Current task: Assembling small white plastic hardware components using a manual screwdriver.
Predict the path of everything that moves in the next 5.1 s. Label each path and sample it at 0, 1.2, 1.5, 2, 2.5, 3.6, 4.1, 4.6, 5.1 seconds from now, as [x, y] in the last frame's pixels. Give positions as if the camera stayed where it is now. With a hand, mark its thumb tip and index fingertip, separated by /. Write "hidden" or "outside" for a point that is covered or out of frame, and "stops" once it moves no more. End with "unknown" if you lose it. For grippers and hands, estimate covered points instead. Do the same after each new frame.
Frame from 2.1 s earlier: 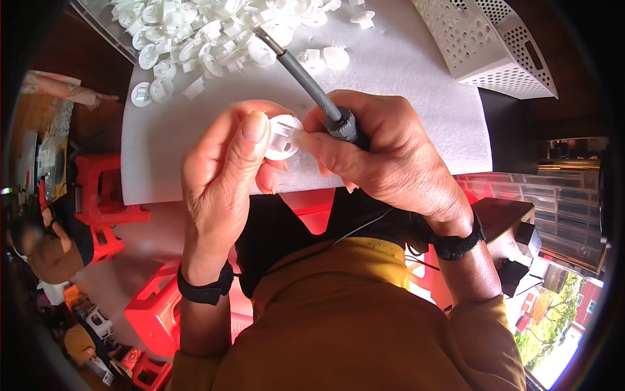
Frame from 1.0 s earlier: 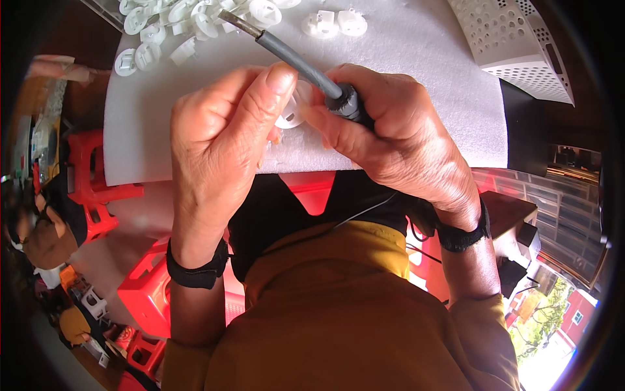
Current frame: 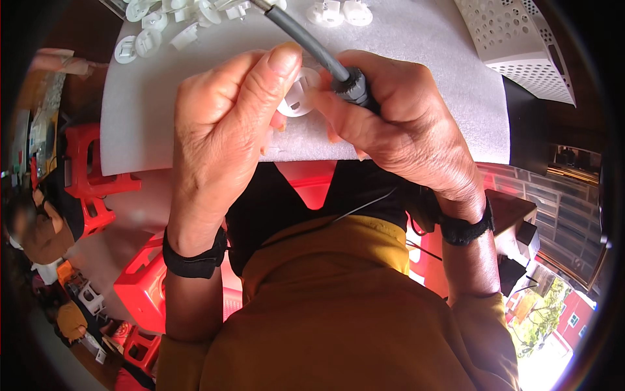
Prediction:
gray and black screwdriver-like tool: [340, 73] [327, 98] [331, 89] [332, 97] [354, 69] [353, 53] [384, 140] [392, 130] [384, 121]
round white plastic component: [299, 93] [287, 93] [292, 93] [289, 88] [304, 83] [294, 86] [287, 72] stops
left hand: [291, 52]/[300, 68] [281, 97]/[301, 81] [277, 100]/[301, 86] [290, 96]/[313, 90] [297, 91]/[309, 73] [272, 74]/[294, 74] [255, 60]/[280, 58] [258, 57]/[280, 58] [265, 58]/[284, 61]
right hand: [314, 106]/[324, 104] [321, 112]/[324, 97] [321, 109]/[323, 91] [326, 112]/[325, 93] [324, 100]/[331, 92] [329, 89]/[328, 80] [397, 154]/[397, 131] [405, 152]/[402, 126] [399, 144]/[399, 119]

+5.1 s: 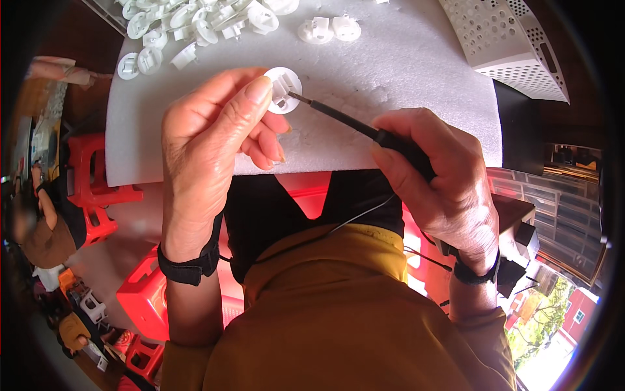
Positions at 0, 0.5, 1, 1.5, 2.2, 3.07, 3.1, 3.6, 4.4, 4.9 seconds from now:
gray and black screwdriver-like tool: [372, 133] [371, 132] [359, 138] [346, 132] [362, 149] [385, 148] [387, 141] [314, 75] [535, 23] [349, 15]
round white plastic component: [346, 28] [346, 28] [346, 28] [346, 28] [346, 28] [346, 28] [346, 28] [346, 28] [346, 28] [318, 60]
left hand: [258, 79]/[277, 79] [260, 80]/[277, 85] [259, 83]/[279, 82] [266, 90]/[280, 79] [254, 92]/[268, 67] [244, 89]/[265, 65] [244, 90]/[265, 66] [255, 92]/[285, 75] [267, 102]/[292, 92] [267, 99]/[290, 91]
right hand: [387, 154]/[387, 130] [390, 149]/[387, 126] [383, 156]/[373, 133] [373, 155]/[358, 132] [376, 173]/[373, 147] [371, 170]/[387, 149] [370, 165]/[386, 149] [303, 103]/[327, 119] [506, 13]/[508, 23] [349, 31]/[359, 23]

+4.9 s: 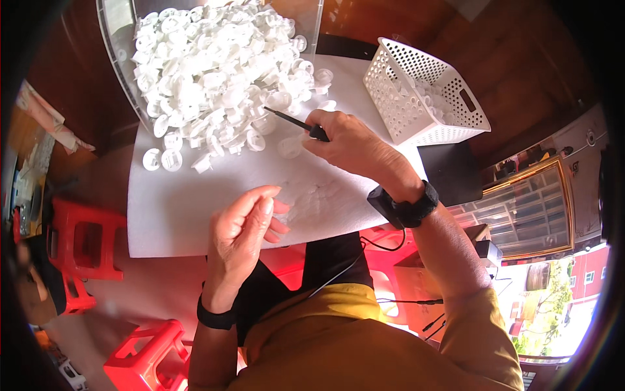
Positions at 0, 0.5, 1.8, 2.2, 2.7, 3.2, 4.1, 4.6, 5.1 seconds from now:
gray and black screwdriver-like tool: [309, 128] [299, 172] [312, 184] [310, 184] [312, 187] [310, 190] [304, 188] [308, 188] [303, 191]
round white plastic component: [294, 170] [278, 205] [269, 200] stops
left hand: [268, 199]/[278, 191] [271, 205]/[273, 174] [260, 202]/[264, 176] [253, 209]/[260, 180] [257, 215]/[265, 187] [258, 214]/[265, 188] [254, 209]/[264, 186] [266, 208]/[268, 180] [268, 205]/[270, 181]
right hand: [310, 142]/[315, 132] [281, 194]/[282, 201] [288, 204]/[294, 208] [281, 206]/[286, 204] [282, 215]/[286, 203] [281, 216]/[286, 206] [281, 214]/[286, 206] stops

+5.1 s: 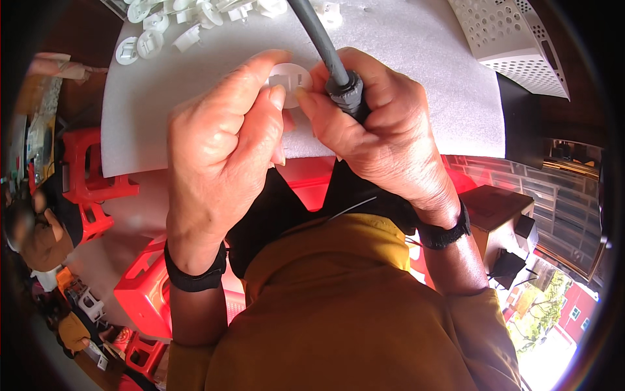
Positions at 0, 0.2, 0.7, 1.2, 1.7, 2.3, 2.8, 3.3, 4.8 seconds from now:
gray and black screwdriver-like tool: [340, 76] [339, 81] [333, 85] [332, 91] [329, 99] [333, 76] [315, 78] [368, 44] [352, 123]
round white plastic component: [288, 84] [286, 87] [278, 92] [279, 92] [281, 96] [285, 102] [284, 101] [258, 70] [261, 68]
left hand: [277, 90]/[287, 56] [274, 90]/[293, 67] [256, 99]/[286, 78] [275, 86]/[295, 81] [274, 99]/[293, 88] [262, 99]/[284, 81] [267, 91]/[285, 80] [233, 63]/[257, 43] [228, 60]/[258, 48]
right hand: [306, 105]/[315, 92] [307, 107]/[316, 93] [302, 108]/[311, 96] [302, 111]/[311, 101] [302, 116]/[310, 99] [293, 118]/[304, 108] [286, 111]/[301, 120] [364, 76]/[335, 69] [366, 140]/[366, 119]

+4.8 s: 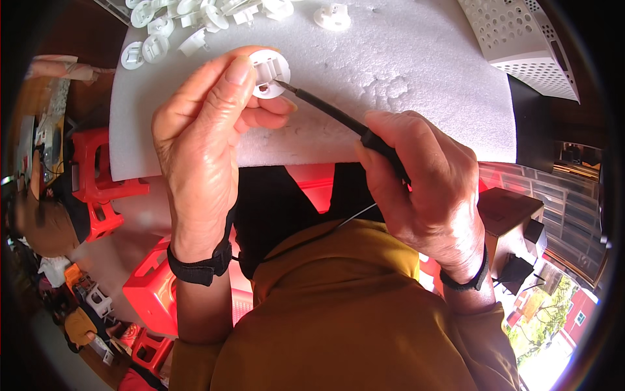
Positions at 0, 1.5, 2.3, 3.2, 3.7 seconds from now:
gray and black screwdriver-like tool: [361, 130] [353, 124] [362, 144] [336, 129] [394, 116]
round white plastic component: [268, 73] [262, 81] [266, 80] [284, 89] [258, 82]
left hand: [233, 66]/[264, 53] [227, 73]/[259, 54] [233, 77]/[257, 49] [272, 81]/[285, 62] [221, 70]/[251, 48]
right hand: [376, 147]/[375, 127] [368, 149]/[365, 131] [377, 168]/[376, 143] [368, 169]/[358, 133] [366, 152]/[380, 127]

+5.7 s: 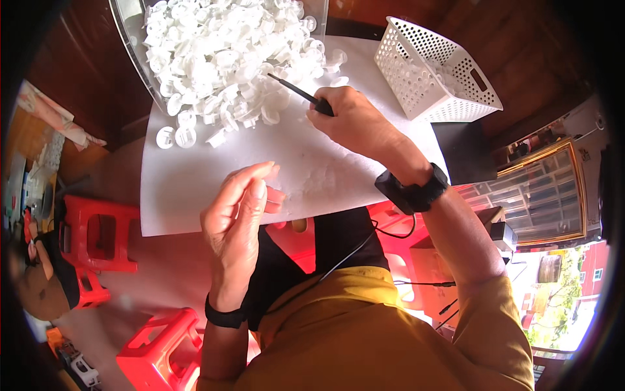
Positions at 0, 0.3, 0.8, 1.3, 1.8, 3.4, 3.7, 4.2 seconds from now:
gray and black screwdriver-like tool: [314, 101] [334, 118] [352, 146] [345, 156] [344, 166] [333, 185] [326, 187] [330, 179]
round white plastic component: hidden [308, 148] [289, 174] [295, 168] [297, 184] [298, 194] [294, 194] [293, 183]
left hand: [255, 182]/[268, 166] [272, 172]/[274, 149] [289, 175]/[288, 152] [279, 166]/[291, 152] [280, 171]/[295, 165] [287, 179]/[298, 173] [282, 178]/[294, 172] [285, 198]/[284, 170]
right hand: [308, 118]/[319, 117] [315, 136]/[320, 145] [318, 163]/[316, 167] [319, 175]/[319, 182] [314, 189]/[314, 186] [311, 208]/[311, 192] [306, 209]/[308, 197] [308, 193]/[313, 186]

